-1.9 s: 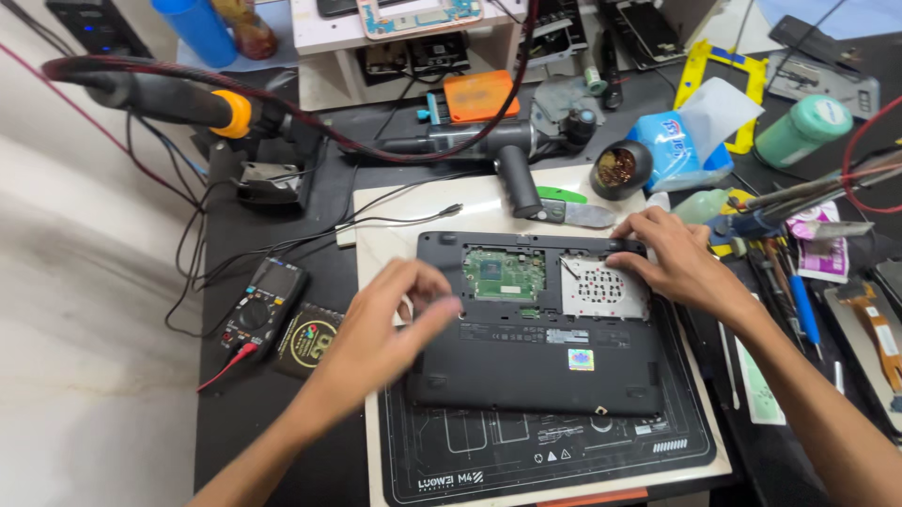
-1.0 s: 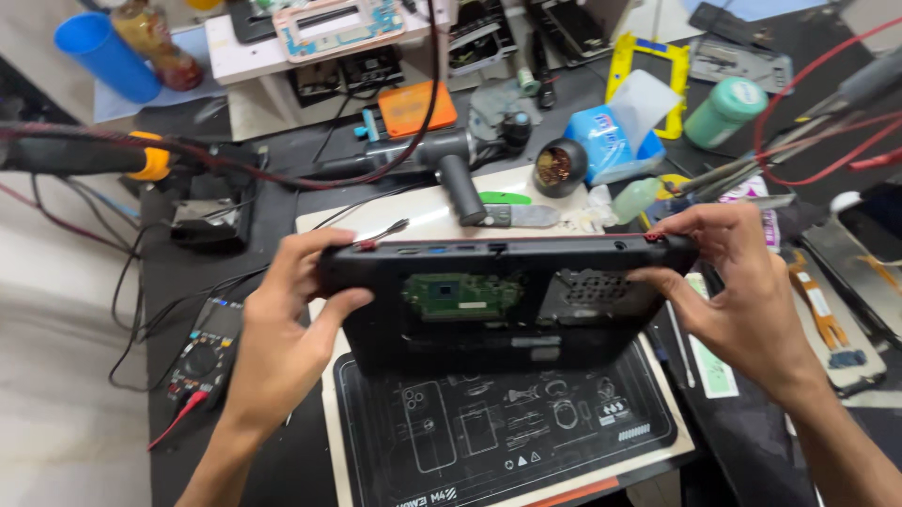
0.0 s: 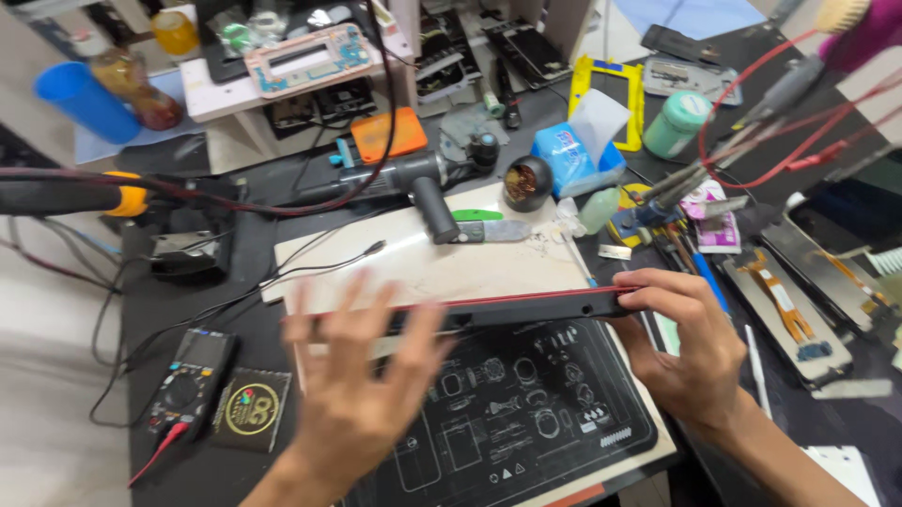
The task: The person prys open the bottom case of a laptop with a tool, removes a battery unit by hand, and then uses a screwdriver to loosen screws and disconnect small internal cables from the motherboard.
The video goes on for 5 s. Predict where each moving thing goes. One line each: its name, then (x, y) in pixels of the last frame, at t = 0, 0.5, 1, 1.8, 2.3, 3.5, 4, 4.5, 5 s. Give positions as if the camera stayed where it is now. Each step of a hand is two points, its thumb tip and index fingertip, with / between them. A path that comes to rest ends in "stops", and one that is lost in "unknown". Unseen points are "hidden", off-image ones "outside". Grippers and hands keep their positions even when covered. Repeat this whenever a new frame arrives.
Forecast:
red and black laptop body: (472, 308) (461, 305) (461, 298) (458, 309) (453, 318) (466, 321) (474, 331) stops
black laptop bottom cover: (472, 318) (458, 315) (454, 312) (452, 319) (442, 335) (467, 335) (475, 345) (472, 352) (473, 353)
thin metal pry tool: (657, 354) (657, 354) (657, 354) (657, 354) hidden (713, 353) (693, 390) (661, 320) (660, 329)
left hand: (446, 344)/(431, 300) (555, 329)/(564, 279) (551, 311)/(568, 271) (542, 320)/(569, 289) (557, 328)/(574, 310) (418, 338)/(428, 320) (405, 341)/(426, 335) (402, 351)/(426, 346) (406, 355)/(429, 352)
right hand: (611, 309)/(636, 295) (621, 297)/(638, 279) (629, 304)/(631, 280) (663, 358)/(673, 342) (674, 356)/(687, 333) (634, 332)/(682, 325) (570, 357)/(612, 346) (547, 344)/(581, 312) (542, 350)/(566, 320)

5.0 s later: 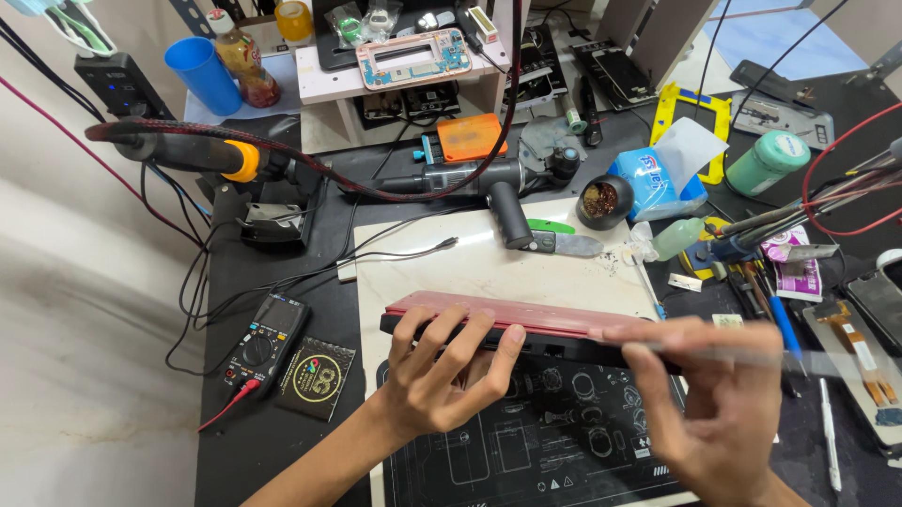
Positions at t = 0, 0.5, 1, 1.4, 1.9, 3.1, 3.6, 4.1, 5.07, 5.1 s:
red and black laptop body: (564, 330) (562, 331) (562, 329) (580, 332) (541, 330) (554, 329) (582, 303) (586, 249) (548, 326) (546, 327)
black laptop bottom cover: (564, 348) (561, 351) (547, 351) (551, 351) (529, 349) (506, 342) (582, 313) (586, 272) (559, 351) (557, 353)
thin metal pry tool: (761, 356) (745, 368) (656, 325) (638, 442) (693, 377) (634, 346) (709, 301) (761, 270) (701, 249) (699, 249)
left hand: (490, 339)/(519, 339) (485, 337)/(516, 342) (506, 349)/(517, 348) (500, 348)/(511, 334) (469, 334)/(460, 324) (471, 327)/(461, 315) (481, 301)/(467, 277) (486, 239)/(475, 201) (500, 284)/(473, 260) (500, 283)/(472, 260)
right hand: (635, 356)/(673, 329) (623, 364)/(666, 338) (568, 349)/(600, 319) (557, 369)/(586, 371) (564, 356)/(603, 332) (517, 341)/(545, 316) (782, 306)/(807, 298) (692, 256)/(696, 253) (658, 268)/(650, 269) (657, 268)/(648, 269)

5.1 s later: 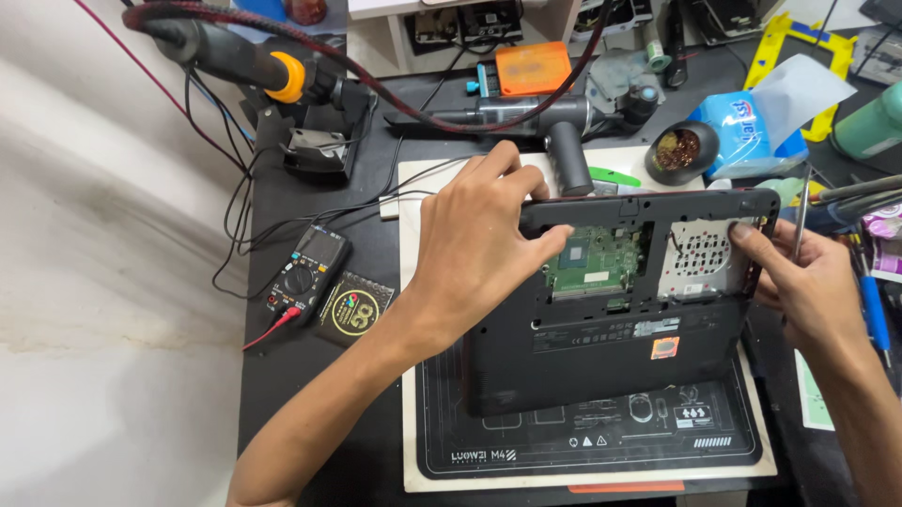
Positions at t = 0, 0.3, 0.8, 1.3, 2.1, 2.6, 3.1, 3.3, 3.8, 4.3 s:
red and black laptop body: (606, 289) (596, 289) (588, 290) (571, 297) (574, 286) (594, 283) stops
black laptop bottom cover: (613, 317) (603, 316) (588, 310) (571, 308) (572, 298) (591, 293) (604, 294) (604, 295) (599, 294) (596, 294)
thin metal pry tool: (802, 218) (786, 213) (763, 222) (728, 221) (742, 228) outside outside (807, 457) (785, 412) (768, 404)
left hand: (563, 235)/(534, 206) (547, 233)/(517, 209) (522, 237)/(497, 211) (513, 234)/(493, 213) (730, 349)/(735, 284) (732, 373)/(730, 317) (715, 404)/(754, 333) (712, 406)/(748, 335) stops
right hand: (743, 236)/(731, 237) (723, 230)/(734, 238) (703, 239)/(714, 238) (688, 240)/(702, 235) (703, 246)/(710, 250) outside outside/(888, 474) (786, 450)/(818, 476) (795, 434)/(794, 419) (785, 421)/(769, 409)

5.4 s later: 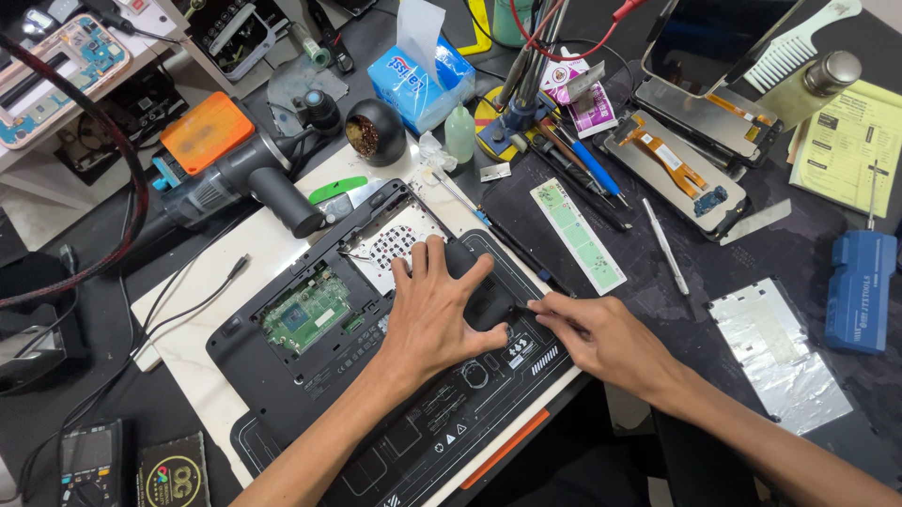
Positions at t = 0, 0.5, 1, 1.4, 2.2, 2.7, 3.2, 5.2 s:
black laptop bottom cover: (355, 324) (358, 326) (358, 330) (355, 326) (322, 328) (365, 347) (618, 348) hidden
left hand: (502, 337)/(485, 263) (499, 337)/(483, 260) (504, 335)/(482, 253) (503, 336)/(478, 253) (488, 323)/(405, 204) (523, 397)/(494, 269) outside/(748, 404) outside
right hand: (547, 325)/(537, 311) (539, 337)/(530, 319) (532, 316)/(523, 287) (523, 309)/(521, 280) (521, 287)/(515, 258) (511, 244)/(497, 248) (802, 317)/(751, 290) unknown

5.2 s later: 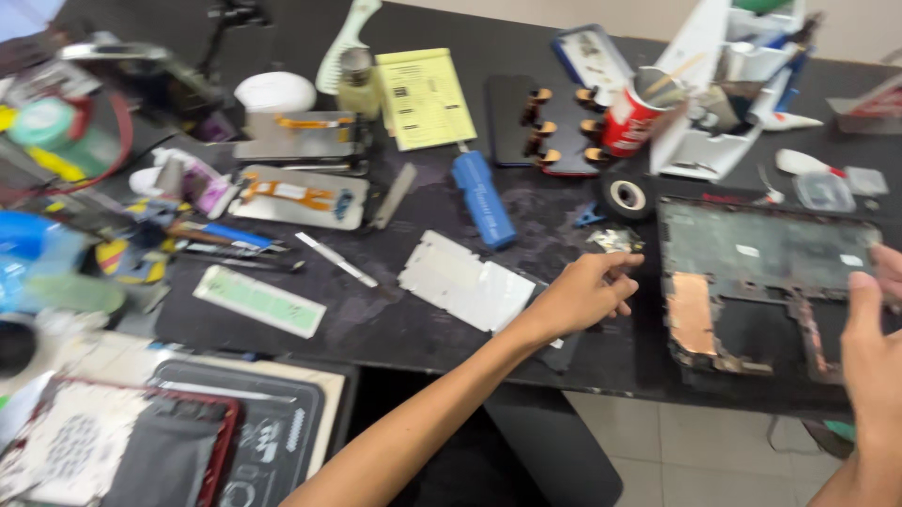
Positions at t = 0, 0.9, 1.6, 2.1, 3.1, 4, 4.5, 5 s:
red and black laptop body: (113, 451) (113, 451) outside outside outside outside stops
dark blue precision screwdriver: (120, 416) (120, 416) (120, 416) (120, 416) (120, 416) (11, 377) (18, 461) (27, 456)
silver foil shield sheet: (472, 286) (461, 254) (386, 293) stops
left hand: (633, 284)/(640, 255) (284, 371)/(293, 336) outside outside outside outside (141, 474)/(117, 444) (136, 474)/(114, 443)

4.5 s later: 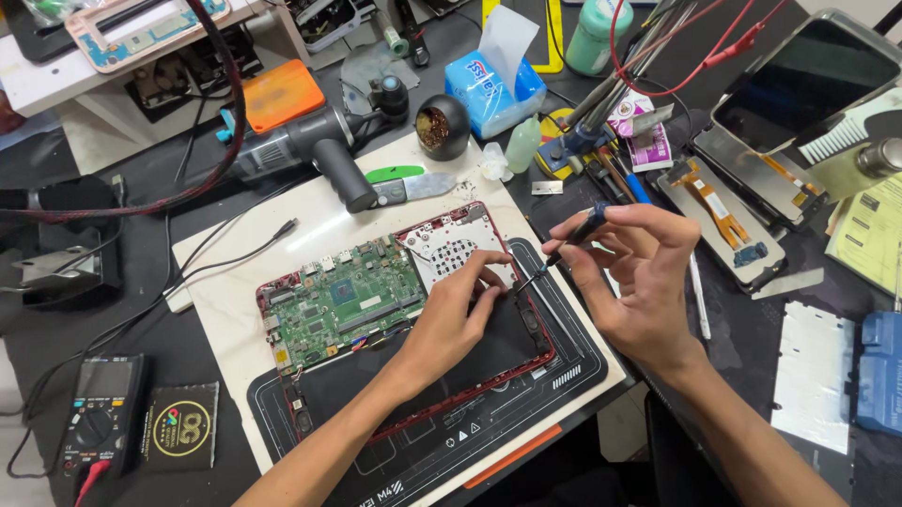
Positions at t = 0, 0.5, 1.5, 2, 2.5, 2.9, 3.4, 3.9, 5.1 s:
dark blue precision screwdriver: (564, 245) (554, 243) (542, 263) (543, 264) (544, 261) (546, 263) (549, 264) (551, 242) (657, 216)
left hand: (499, 289)/(509, 258) (497, 286)/(506, 255) (498, 290)/(506, 260) (497, 292)/(506, 262) (498, 292)/(508, 264) (500, 292)/(512, 265) (500, 293)/(512, 266) (505, 296)/(511, 271) (536, 294)/(530, 289)
right hand: (568, 256)/(618, 211) (561, 253)/(606, 210) (552, 260)/(582, 226) (552, 271)/(583, 239) (553, 273)/(578, 234) (558, 266)/(586, 230) (552, 274)/(583, 236) (568, 240)/(599, 190) (666, 195)/(694, 127)

